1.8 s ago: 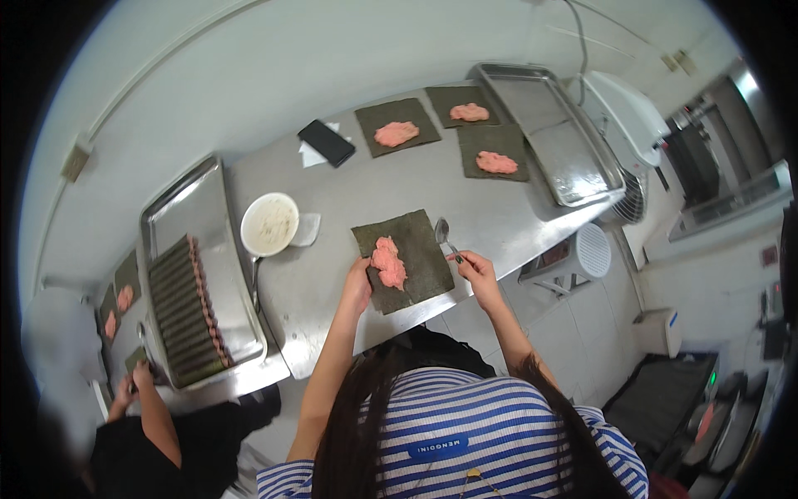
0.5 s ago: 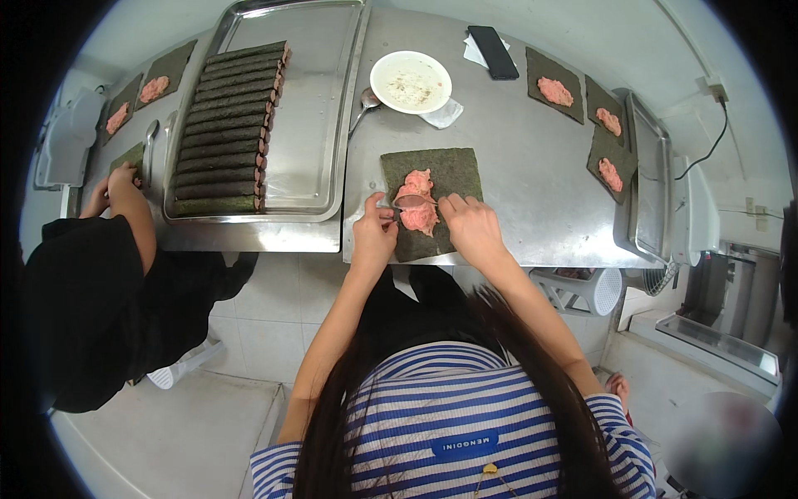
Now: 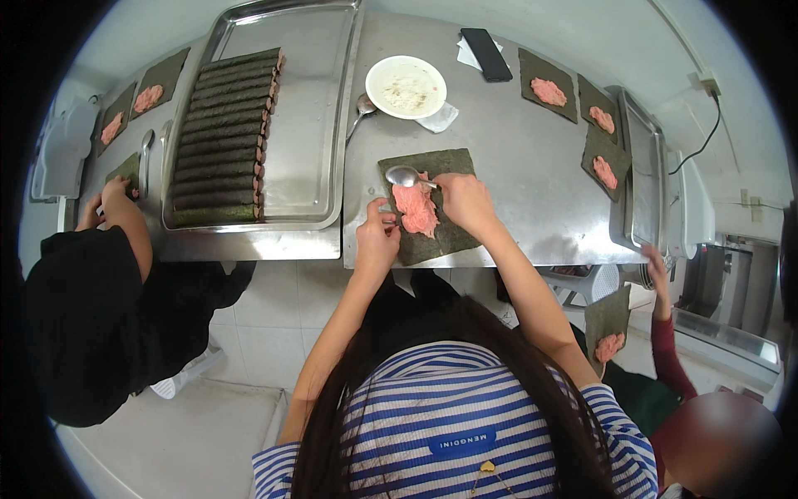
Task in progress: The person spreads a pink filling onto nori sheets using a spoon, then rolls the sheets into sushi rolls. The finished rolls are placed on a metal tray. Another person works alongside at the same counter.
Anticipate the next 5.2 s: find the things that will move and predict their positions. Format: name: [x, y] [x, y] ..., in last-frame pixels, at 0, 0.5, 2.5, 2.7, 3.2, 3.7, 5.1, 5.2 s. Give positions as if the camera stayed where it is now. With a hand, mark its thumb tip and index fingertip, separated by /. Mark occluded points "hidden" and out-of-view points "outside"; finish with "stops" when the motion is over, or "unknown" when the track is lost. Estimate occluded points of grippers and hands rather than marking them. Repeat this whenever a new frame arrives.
metal spoon: [414, 180] [425, 185] [417, 172] [421, 163] [444, 224] [438, 193] [428, 191] [428, 195]
right hand: [450, 190]/[440, 185] [464, 191]/[452, 185] [451, 169]/[440, 163] [454, 163]/[448, 158] [480, 232]/[477, 226] [473, 210]/[471, 204] [466, 199]/[451, 191] [466, 205]/[449, 195]

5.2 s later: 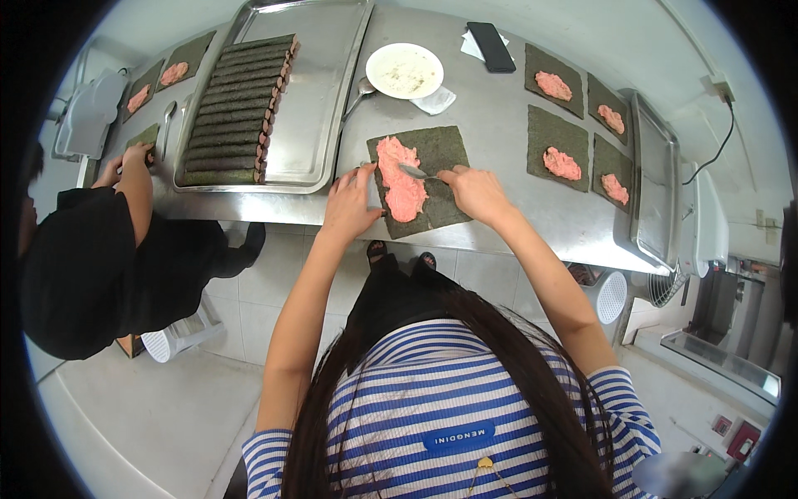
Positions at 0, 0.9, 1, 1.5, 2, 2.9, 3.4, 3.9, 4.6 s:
metal spoon: [420, 173] [433, 215] [441, 217] [418, 215] [426, 225] [404, 164] [402, 157] [401, 146] [407, 143]
right hand: [457, 186]/[441, 175] [467, 229]/[457, 212] [475, 229]/[462, 211] [450, 234]/[445, 217] [458, 242]/[451, 222] [437, 169]/[427, 159] [435, 159]/[425, 152] [431, 157]/[426, 151] [439, 148]/[431, 144]

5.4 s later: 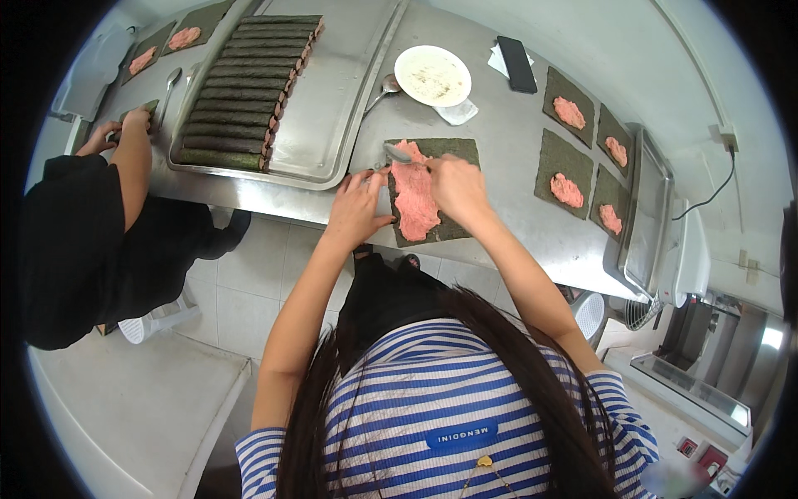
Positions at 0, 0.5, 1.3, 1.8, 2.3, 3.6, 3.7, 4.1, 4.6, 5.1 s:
metal spoon: [408, 158] [415, 149] [430, 154] [425, 152] [432, 177] [455, 228] [456, 227] [426, 236] [454, 234] [434, 195]
right hand: [438, 174]/[431, 170] [442, 160]/[442, 154] [464, 166]/[452, 158] [457, 163]/[445, 155] [470, 189]/[453, 180] [490, 239]/[479, 229] [491, 241]/[480, 230] [455, 253]/[452, 247] [488, 246]/[479, 239] [468, 208]/[454, 196]

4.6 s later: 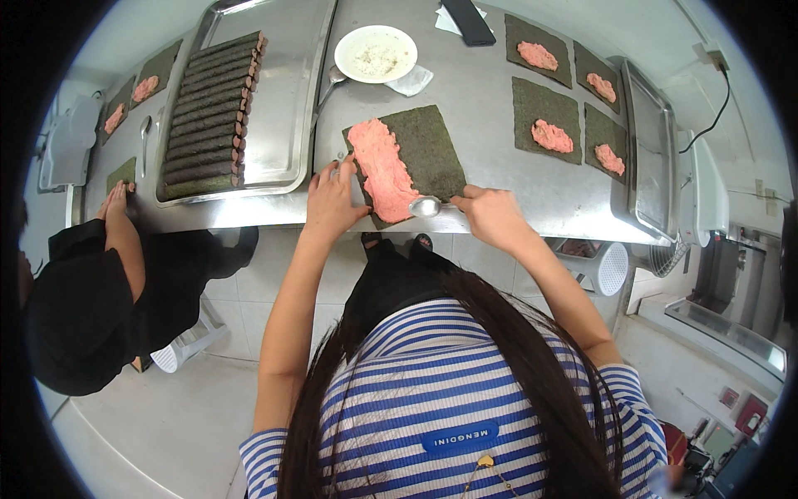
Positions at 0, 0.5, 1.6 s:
metal spoon: [434, 206] [404, 171] [405, 121]
right hand: [472, 211]/[461, 205] [443, 176]/[426, 167] [438, 121]/[427, 117]

